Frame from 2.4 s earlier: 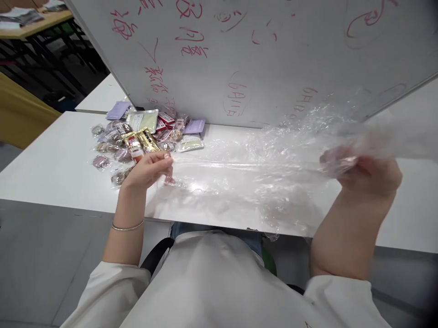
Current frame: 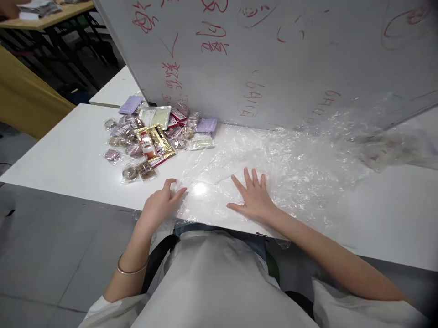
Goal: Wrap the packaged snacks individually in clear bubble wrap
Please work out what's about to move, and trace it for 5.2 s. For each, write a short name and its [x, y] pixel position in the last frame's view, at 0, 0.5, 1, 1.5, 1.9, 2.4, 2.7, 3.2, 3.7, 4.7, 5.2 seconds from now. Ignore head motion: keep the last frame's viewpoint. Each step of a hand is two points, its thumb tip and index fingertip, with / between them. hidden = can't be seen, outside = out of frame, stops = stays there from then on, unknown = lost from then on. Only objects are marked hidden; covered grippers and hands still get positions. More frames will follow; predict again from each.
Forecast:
clear plastic wrap sheet: [222, 178] [217, 181] [217, 181] [217, 181] [217, 181] [217, 181] [229, 178] [226, 183] [226, 180] [227, 186] [227, 186]
square brown snack in clear packet: [145, 169] [144, 172] [236, 201] [229, 201] [231, 201] [235, 206] [234, 203] [234, 203] [227, 192] [236, 197] [230, 196]
round brown snack in clear packet: [130, 173] [130, 173] [130, 173] [131, 169] [157, 165] [236, 193] [234, 191] [234, 191] [227, 187] [235, 192] [230, 189]
left hand: [184, 188]/[178, 186] [150, 172]/[140, 168] [225, 206]/[240, 196] [151, 176]/[138, 162] [160, 174]/[159, 158] [222, 237]/[232, 203] [194, 214]/[203, 214] [168, 184]/[167, 190] [176, 174]/[174, 171] [183, 191]/[188, 191] [181, 182]/[178, 177]
right hand: [227, 204]/[233, 176] [232, 215]/[220, 204] [243, 215]/[236, 216] [241, 217]/[225, 205] [240, 217]/[227, 205] [239, 227]/[232, 222] [246, 219]/[237, 216] [280, 198]/[275, 195] [270, 184]/[283, 192] [269, 197]/[263, 198] [262, 184]/[275, 191]

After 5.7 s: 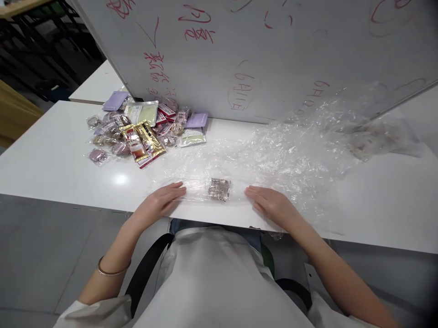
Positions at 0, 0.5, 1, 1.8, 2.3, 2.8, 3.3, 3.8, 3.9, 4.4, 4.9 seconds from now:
clear plastic wrap sheet: [218, 185] [213, 191] [218, 191] [198, 190] [205, 190] [233, 190] [236, 194] [219, 196] [220, 196] [227, 210] outside
left hand: [178, 199]/[188, 193] [178, 182]/[175, 179] [215, 198]/[213, 176] [176, 215]/[187, 209] [192, 190]/[194, 177] [244, 211]/[241, 189] [235, 211]/[239, 197] [220, 214]/[221, 187] [220, 212]/[220, 187] [193, 194]/[203, 192] [190, 191]/[199, 186]
right hand: [258, 199]/[245, 195] [249, 183]/[256, 185] [220, 204]/[229, 177] [198, 199]/[201, 179] [205, 203]/[201, 186] [263, 224]/[261, 211] [248, 190]/[247, 181] [211, 216]/[215, 186] [210, 217]/[216, 185] [239, 222]/[230, 211] [354, 189]/[364, 173]

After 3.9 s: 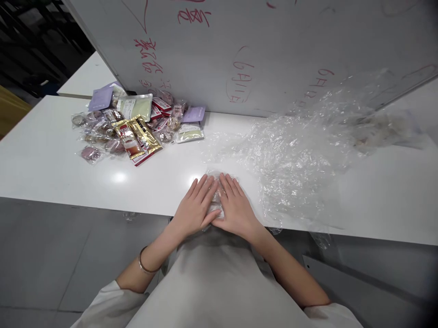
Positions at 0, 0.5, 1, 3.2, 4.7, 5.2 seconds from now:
clear plastic wrap sheet: [218, 193] [227, 209] outside hidden hidden hidden
clear plastic wrap sheet: hidden [301, 167] [301, 167] [243, 171] [226, 177] [211, 181]
left hand: [219, 210]/[219, 183] [191, 191]/[201, 189] [187, 189]/[197, 183] [167, 174]/[168, 176] [151, 178]/[162, 178] [144, 184]/[154, 182]
right hand: [209, 215]/[214, 182] [239, 219]/[229, 208] [357, 183]/[367, 166] [331, 151]/[339, 143] unknown

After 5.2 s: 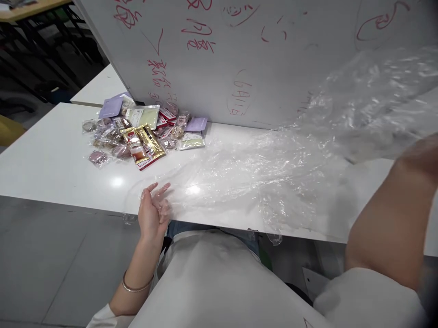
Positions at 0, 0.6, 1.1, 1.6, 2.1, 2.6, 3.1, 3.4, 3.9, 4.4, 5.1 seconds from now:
clear plastic wrap sheet: [212, 187] [221, 192] [230, 186] [227, 168] [219, 177] [214, 182] [215, 182] [215, 182] [215, 182] [215, 182] [226, 178]
gold and black stick packet: [151, 142] [151, 142] [151, 142] [151, 142] [151, 142] [151, 142] [144, 133] [217, 181] [217, 197] [229, 200] [230, 196]
gold and red stick packet: [136, 147] [136, 147] [136, 147] [136, 147] [136, 147] [136, 147] [136, 147] [136, 147] [129, 135] [226, 181] [227, 189]
crumpled clear plastic wrap sheet: hidden [332, 123] [316, 138] stops
left hand: [149, 187]/[158, 186] [151, 176]/[138, 192] [218, 146]/[224, 138] [193, 120]/[191, 114] [194, 187]/[201, 173] [191, 174]/[190, 162] [158, 143]/[145, 138] [211, 179]/[208, 172] [152, 148]/[135, 143] [205, 181]/[219, 171] [187, 205]/[194, 204]

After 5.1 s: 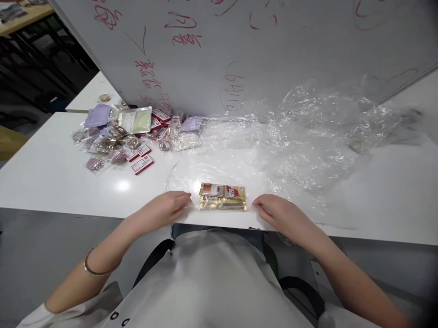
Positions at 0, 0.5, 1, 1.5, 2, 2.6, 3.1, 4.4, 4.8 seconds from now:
clear plastic wrap sheet: [222, 178] [223, 178] [224, 175] [225, 178] [221, 182] [215, 184] [220, 186] [213, 185] [215, 185]
gold and black stick packet: [223, 204] [223, 204] [223, 204] [225, 194] [223, 199] [215, 201] [220, 197] [212, 191] [216, 191]
gold and red stick packet: [222, 191] [222, 191] [222, 191] [226, 185] [224, 189] [216, 189] [221, 191] [214, 182] [216, 181]
left hand: [184, 207]/[193, 206] [164, 182]/[163, 183] [182, 201]/[183, 183] [185, 190]/[197, 186] [169, 181]/[171, 185] [171, 209]/[182, 196] [156, 204]/[163, 200] [166, 179]/[166, 176] [235, 201]/[236, 180]
right hand: [260, 206]/[253, 209] [268, 182]/[268, 184] [268, 193]/[275, 171] [264, 195]/[249, 187] [260, 184]/[270, 192] [266, 198]/[250, 191] [277, 183]/[269, 190] [259, 179]/[259, 184] [248, 184]/[267, 189]

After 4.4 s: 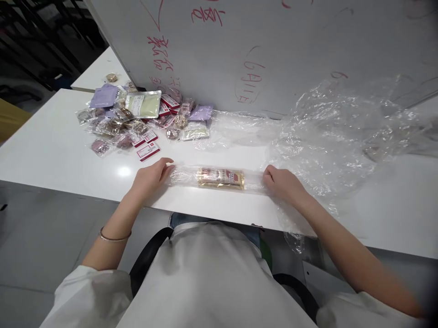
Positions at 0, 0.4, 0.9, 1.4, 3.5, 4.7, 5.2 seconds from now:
clear plastic wrap sheet: [219, 178] [221, 178] [208, 177] [202, 178] [317, 204] hidden hidden
gold and black stick packet: [220, 183] [225, 184] [221, 183] [218, 183] [316, 208] hidden hidden
gold and red stick packet: [220, 175] [223, 174] [221, 172] [218, 172] [319, 192] hidden hidden
crumpled clear plastic wrap sheet: [332, 132] [332, 132] [332, 132] [332, 132] [332, 132] [297, 151] [284, 163]
left hand: [171, 168]/[171, 165] [241, 196]/[244, 175] [244, 199]/[245, 184] [192, 198]/[199, 191] [219, 208]/[237, 176] [213, 163]/[223, 158] [214, 163]/[212, 164]
right hand: [267, 177]/[266, 182] [255, 180]/[274, 187] [249, 186]/[241, 168] [215, 199]/[213, 175] [338, 185]/[326, 190] [242, 194]/[228, 182] [251, 204]/[232, 202]

